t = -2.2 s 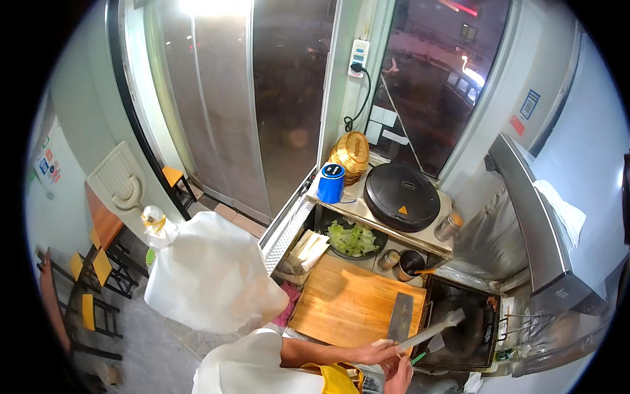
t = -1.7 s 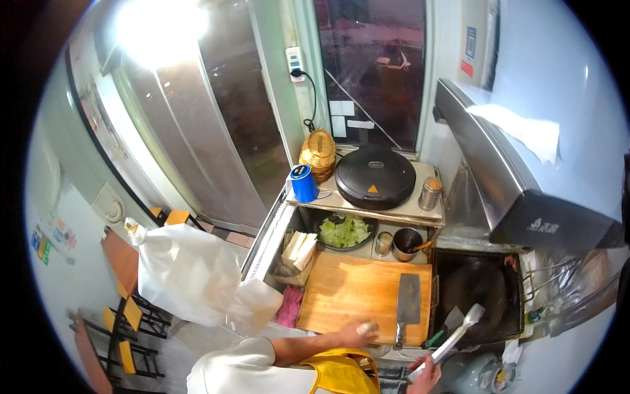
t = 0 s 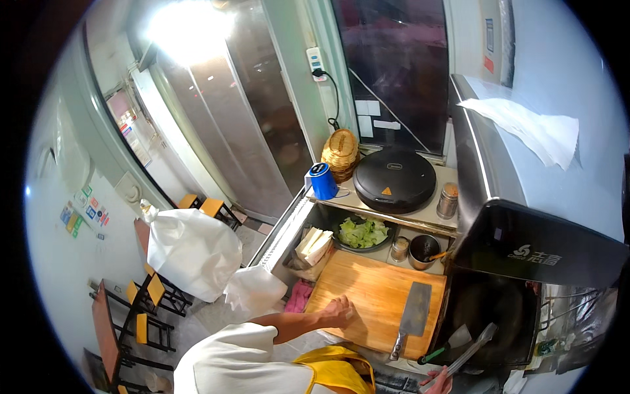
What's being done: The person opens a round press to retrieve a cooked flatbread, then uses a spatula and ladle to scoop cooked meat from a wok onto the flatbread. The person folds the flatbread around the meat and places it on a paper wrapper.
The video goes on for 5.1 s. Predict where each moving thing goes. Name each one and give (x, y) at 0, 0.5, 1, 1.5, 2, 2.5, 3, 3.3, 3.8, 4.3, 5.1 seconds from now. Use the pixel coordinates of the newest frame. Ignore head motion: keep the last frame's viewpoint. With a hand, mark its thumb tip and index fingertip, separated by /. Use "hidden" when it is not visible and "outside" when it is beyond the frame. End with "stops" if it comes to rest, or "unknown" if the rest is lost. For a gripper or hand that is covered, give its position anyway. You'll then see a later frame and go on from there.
metal tongs: (463, 358) (459, 360) (443, 383) (442, 373) (407, 338) (404, 335) (405, 346) (415, 349) (421, 351) (415, 348) (421, 351)
left hand: (345, 323)/(349, 308) (348, 325)/(351, 308) (345, 326)/(351, 306) (373, 270)/(374, 271) (391, 220)/(394, 197) stops
right hand: (434, 376)/(442, 367) (432, 378)/(438, 370) outside/(424, 391) (428, 387)/(427, 382) (393, 360)/(390, 356) (388, 358)/(379, 362) (391, 366)/(380, 375) (399, 370)/(395, 370) (407, 370)/(407, 366) (400, 367)/(403, 361) (407, 371)/(405, 369)

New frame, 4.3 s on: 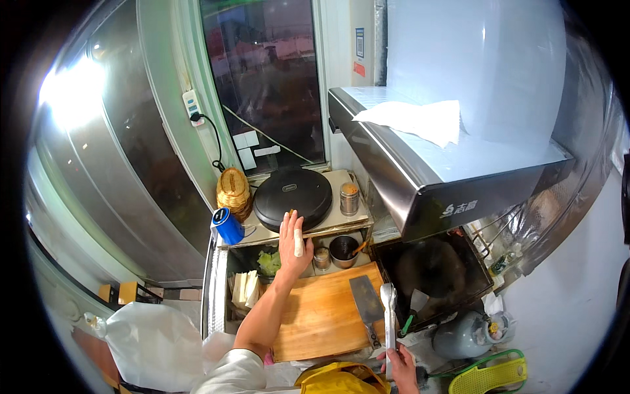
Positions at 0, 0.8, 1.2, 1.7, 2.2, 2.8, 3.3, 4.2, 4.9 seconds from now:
right hand: (390, 348)/(387, 343) (398, 347)/(394, 347) (399, 349)/(391, 355) (397, 349)/(386, 356) (390, 351)/(386, 361) stops

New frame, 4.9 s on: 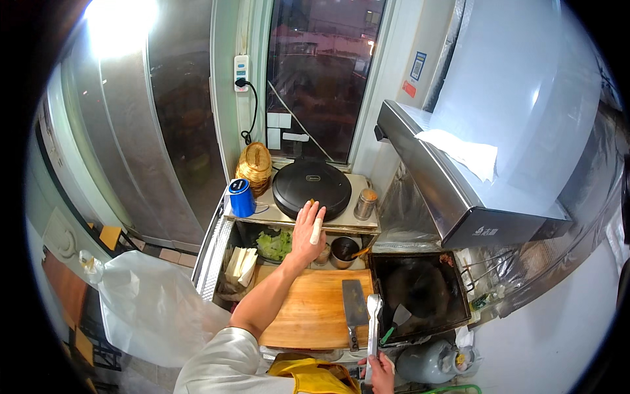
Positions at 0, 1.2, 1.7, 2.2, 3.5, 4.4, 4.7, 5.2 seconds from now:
metal tongs: (373, 337) (370, 337) (347, 300) (345, 226) (337, 290) hidden hidden hidden
round black electric press with hinged lid: (311, 189) (312, 189) (311, 189) (319, 174) (311, 190) hidden hidden hidden
round golden flatbread: hidden hidden hidden (328, 193) (294, 268) (434, 381) outside hidden
left hand: (320, 230)/(324, 207) (317, 221)/(321, 207) (310, 216)/(312, 208) (317, 171)/(315, 164) (289, 259)/(289, 257) (454, 371)/(452, 384) outside unknown
right hand: (373, 356)/(369, 366) (370, 351)/(366, 349) (356, 325)/(362, 316) (357, 256)/(361, 247) (334, 320)/(337, 317) outside outside unknown

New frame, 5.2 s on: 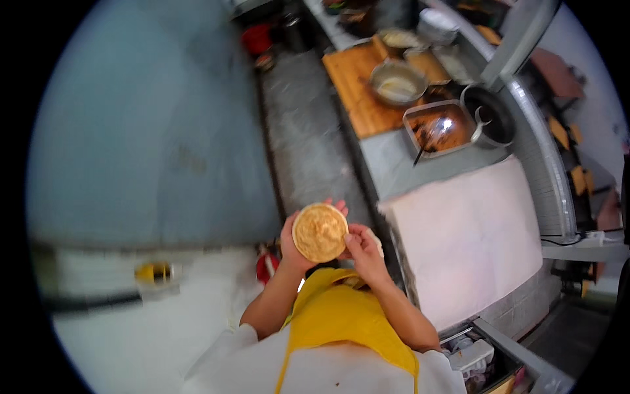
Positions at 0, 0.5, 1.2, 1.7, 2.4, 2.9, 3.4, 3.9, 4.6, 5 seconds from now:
round golden flatbread: (320, 232) (319, 124) (335, 30) (331, 23) (349, 31) (348, 31) (346, 21) stops
black-handled meat cleaver: hidden hidden (366, 21) (367, 20) (356, 28) stops
left hand: (302, 212)/(331, 202) (310, 102)/(317, 102) (328, 19)/(333, 21) (328, 11)/(333, 12) (348, 25)/(359, 22) (348, 25)/(361, 20) (343, 12)/(349, 10) outside outside outside
right hand: (347, 237)/(345, 230) (329, 104)/(335, 101) (347, 34)/(358, 33) (351, 27)/(360, 28) (342, 33)/(343, 41) (336, 32)/(332, 36) stops

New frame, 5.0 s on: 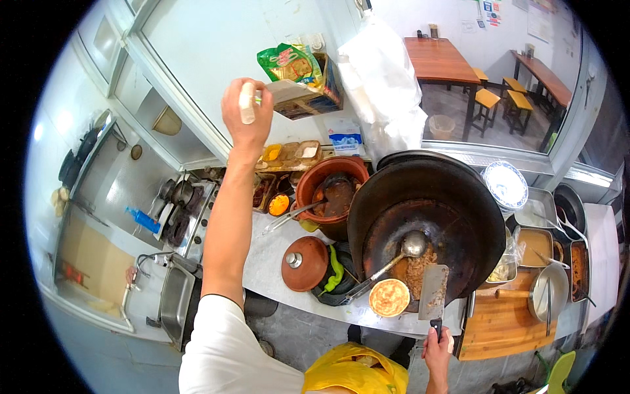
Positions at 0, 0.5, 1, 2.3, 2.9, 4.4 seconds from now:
black-handled meat cleaver: (433, 295) (437, 297) (423, 305) (418, 307) (420, 308) (401, 307)
white paper wrapper with red print: (260, 95) (249, 187) (372, 312) (375, 286) (374, 286) (365, 288)
left hand: (264, 89)/(261, 88) (239, 214)/(240, 213) (383, 289)/(376, 293) (400, 311)/(401, 284) (401, 316)/(400, 283) (372, 314)/(390, 287)
right hand: (432, 328)/(430, 333) (435, 331)/(433, 336) (422, 338)/(421, 339) (417, 339)/(416, 341) (422, 342)/(422, 338) (397, 329)/(398, 335)

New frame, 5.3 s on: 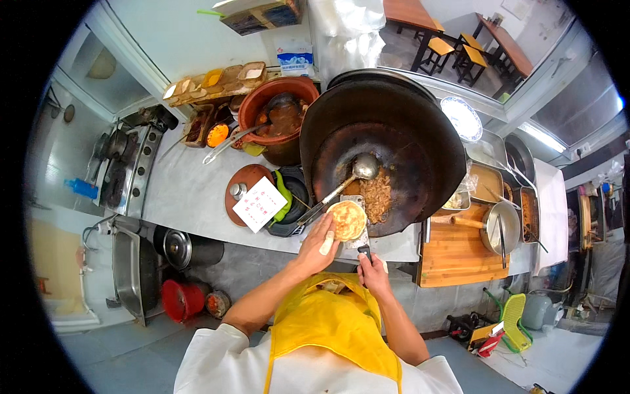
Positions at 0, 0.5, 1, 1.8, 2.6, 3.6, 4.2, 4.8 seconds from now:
black-handled meat cleaver: (359, 234) (353, 243) (387, 209) (395, 197) (379, 207) (408, 212) (389, 210) (386, 216)
steel ladle: (345, 184) (345, 184) (346, 183) (349, 190) (351, 190) (362, 202) (357, 200) (362, 203)
pile of chopped cooked meat: (375, 194) (375, 194) (375, 194) (376, 181) (379, 184) (375, 182) (373, 177) (378, 181)
left hand: (335, 241)/(333, 222) (331, 243)/(334, 223) (325, 231)/(330, 215) (338, 218)/(341, 204) (333, 230)/(335, 216) (338, 237)/(342, 223) (335, 229)/(339, 218) (338, 231)/(342, 220)
right hand: (361, 256)/(362, 263) (357, 263)/(363, 263) (401, 243)/(409, 233) (397, 225)/(405, 220) (395, 235)/(401, 222) (408, 239)/(413, 232) (398, 242)/(403, 234) (388, 249)/(388, 248)

